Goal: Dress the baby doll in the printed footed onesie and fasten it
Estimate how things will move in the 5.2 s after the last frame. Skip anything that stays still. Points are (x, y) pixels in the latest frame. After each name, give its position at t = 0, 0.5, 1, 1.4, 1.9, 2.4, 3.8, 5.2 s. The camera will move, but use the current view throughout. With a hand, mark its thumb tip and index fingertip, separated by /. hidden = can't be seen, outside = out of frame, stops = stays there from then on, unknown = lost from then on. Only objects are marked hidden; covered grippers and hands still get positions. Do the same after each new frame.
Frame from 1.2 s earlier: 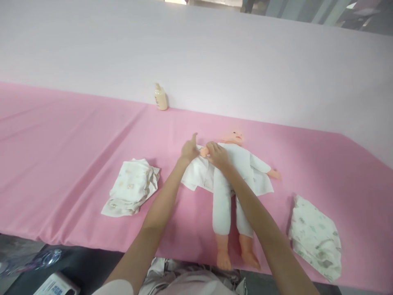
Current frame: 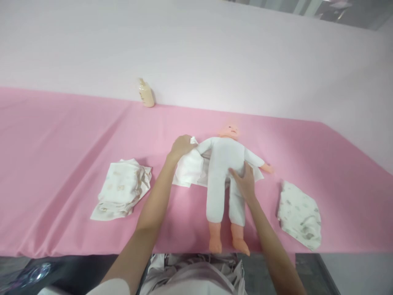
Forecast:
baby doll with white cloth body: (227, 165) (227, 166) (223, 173) (221, 173) (220, 173) (218, 173) (220, 168) hidden
white printed baby top: (199, 167) (199, 167) (197, 161) (198, 157) (207, 156) (205, 158) (199, 159) (201, 154)
left hand: (197, 146)/(192, 147) (196, 138)/(196, 141) (204, 137)/(205, 139) (219, 152)/(220, 148) (240, 168)/(245, 165) (239, 172)/(235, 170) (239, 167)/(237, 164) unknown
right hand: (231, 168)/(242, 160) (237, 170)/(237, 166) (233, 174)/(232, 168) (232, 173)/(230, 168) (238, 170)/(229, 169) (238, 163)/(236, 162) (233, 151)/(234, 153) (238, 152)/(228, 145)

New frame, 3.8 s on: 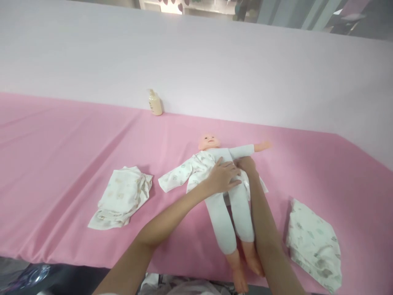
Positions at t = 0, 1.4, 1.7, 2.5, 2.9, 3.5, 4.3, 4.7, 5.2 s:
baby doll with white cloth body: (222, 180) hidden (211, 185) (214, 185) (214, 185) (211, 190) (214, 180) stops
white printed baby top: (202, 167) (203, 164) (226, 163) (216, 173) (216, 170) (221, 179) (219, 170) (224, 170) (238, 177)
right hand: (238, 162)/(238, 164) (241, 165)/(230, 157) (221, 178)/(205, 168) (223, 168)/(222, 170) (216, 197)/(218, 200) (222, 243)/(225, 225) (239, 201)/(235, 191) (244, 205)/(246, 190) (281, 208)/(281, 206)

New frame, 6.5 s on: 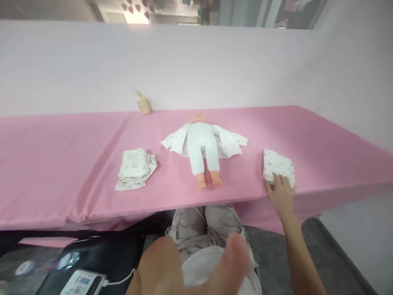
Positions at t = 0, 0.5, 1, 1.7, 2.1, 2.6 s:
white printed baby pants: (278, 168) (281, 169) (274, 181) (207, 247) (210, 245) (223, 241)
right hand: (268, 181)/(273, 173) (269, 182)/(275, 174) (263, 194)/(265, 187) (223, 256)/(222, 245) (217, 261)/(214, 253) (261, 233)/(258, 225)

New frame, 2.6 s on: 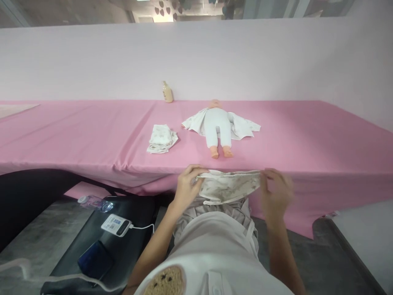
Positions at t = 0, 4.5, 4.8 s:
white printed baby pants: (228, 185) (218, 145) (219, 149)
left hand: (201, 177)/(208, 173) (215, 135)/(214, 129) (212, 136)/(213, 129)
right hand: (260, 176)/(258, 173) (219, 123)/(215, 115) (216, 134)/(215, 121)

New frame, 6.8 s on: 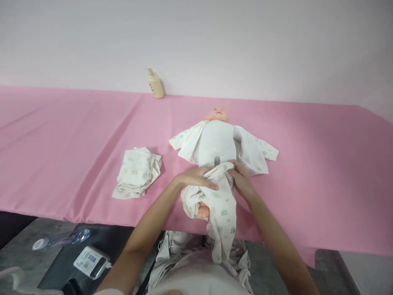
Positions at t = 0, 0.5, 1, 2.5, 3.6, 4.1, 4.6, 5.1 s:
white printed baby pants: (215, 202) (219, 198) (217, 194) (215, 186) stops
left hand: (218, 189)/(220, 181) (216, 190)/(215, 188) (220, 172)/(222, 172) (216, 167)/(222, 164) (215, 189)/(226, 173) (214, 172)/(209, 178) (213, 168)/(202, 176) (221, 186)/(223, 176)
right hand: (226, 168)/(226, 167) (231, 166)/(224, 171) (228, 166)/(225, 167) (223, 182)/(219, 168) (232, 178)/(227, 180) (224, 180)/(222, 178) (231, 170)/(226, 162) (235, 166)/(230, 161)

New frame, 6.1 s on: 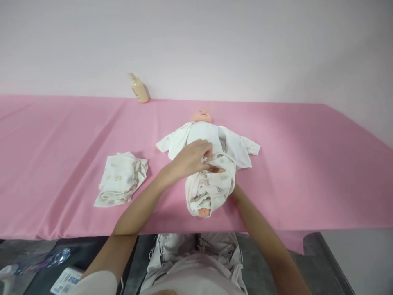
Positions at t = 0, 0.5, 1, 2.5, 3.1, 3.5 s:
white printed baby pants: (210, 184) (213, 181) (214, 180) (208, 192) (208, 194) (208, 188)
left hand: (216, 167)/(209, 161) (220, 173)/(231, 171) (218, 167)/(222, 166) (226, 181)/(223, 181) (217, 173)/(210, 176) (205, 172)/(194, 170)

